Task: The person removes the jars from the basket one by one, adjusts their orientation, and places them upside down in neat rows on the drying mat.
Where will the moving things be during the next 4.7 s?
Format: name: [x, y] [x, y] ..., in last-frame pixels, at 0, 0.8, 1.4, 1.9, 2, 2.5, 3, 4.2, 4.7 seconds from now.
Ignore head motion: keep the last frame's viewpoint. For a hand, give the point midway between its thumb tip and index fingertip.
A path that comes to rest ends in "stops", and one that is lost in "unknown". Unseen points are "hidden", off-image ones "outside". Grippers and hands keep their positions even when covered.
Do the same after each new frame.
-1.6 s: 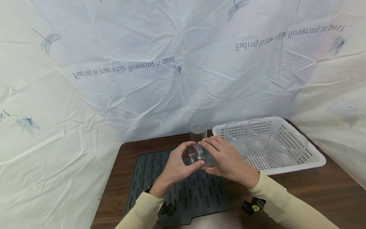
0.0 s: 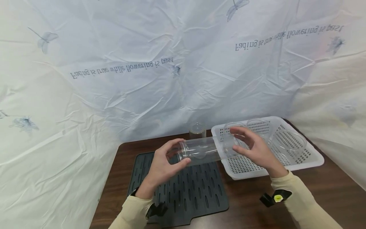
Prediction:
narrow clear plastic jar: [206, 150] [206, 147] [208, 147] [210, 147] [211, 147] [212, 146] [214, 147] [210, 147] [207, 146]
left hand: [188, 151] [185, 150] [186, 150] [187, 150] [187, 150] [185, 155] [182, 168] [175, 182] [173, 184]
right hand: [235, 138] [233, 138] [231, 141] [233, 139] [233, 138] [237, 135] [234, 136] [217, 136] [209, 135]

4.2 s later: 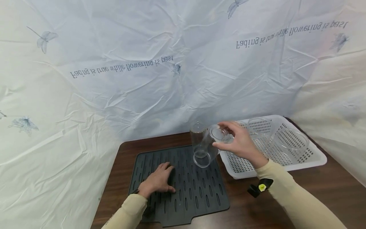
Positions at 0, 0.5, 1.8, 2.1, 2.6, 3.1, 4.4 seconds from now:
narrow clear plastic jar: [210, 146] [207, 145] [202, 151] stops
right hand: [217, 135] [209, 134] [199, 140] [199, 141] [200, 142] [200, 142] [261, 123]

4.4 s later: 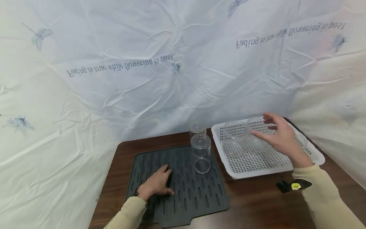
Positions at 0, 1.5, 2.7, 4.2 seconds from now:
right hand: [260, 123] [297, 125] [295, 136] [298, 139]

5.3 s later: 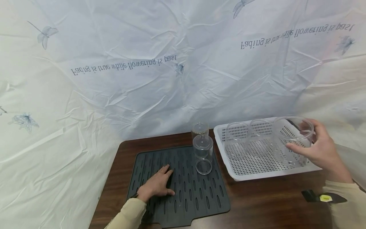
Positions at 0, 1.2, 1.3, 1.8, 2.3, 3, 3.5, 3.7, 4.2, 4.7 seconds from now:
wide clear plastic jar: [292, 141] [252, 139] [248, 138] [233, 135] [223, 137] [214, 142] [211, 144] [211, 144] [212, 143] [215, 142]
left hand: [174, 184] [180, 158] [181, 153] [189, 145] [197, 140] [205, 137] [207, 139] [206, 140] [206, 140] [202, 138]
right hand: [298, 134] [257, 136] [253, 136] [236, 135] [226, 138] [214, 143] [210, 146] [210, 147] [211, 147] [224, 136]

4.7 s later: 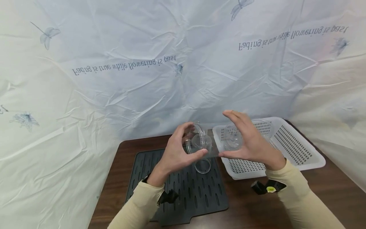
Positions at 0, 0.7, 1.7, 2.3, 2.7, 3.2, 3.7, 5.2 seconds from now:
wide clear plastic jar: [214, 140] [217, 140] [216, 139] [221, 139] [224, 141] [223, 147] [221, 156] [207, 178]
left hand: [201, 136] [201, 136] [199, 135] [199, 140] [192, 145] [184, 154] [175, 165] [167, 172]
right hand: [223, 134] [240, 123] [236, 130] [240, 129] [245, 130] [244, 134] [241, 140] [208, 171]

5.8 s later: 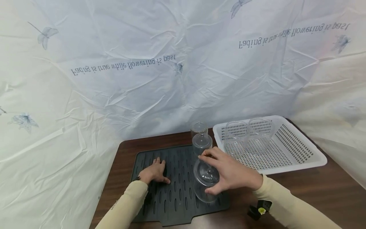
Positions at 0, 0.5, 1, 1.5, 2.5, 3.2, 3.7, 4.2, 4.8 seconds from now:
right hand: [203, 176] [204, 176] [204, 176] [204, 177] [205, 178] [218, 153] [238, 131] [253, 121] [264, 116]

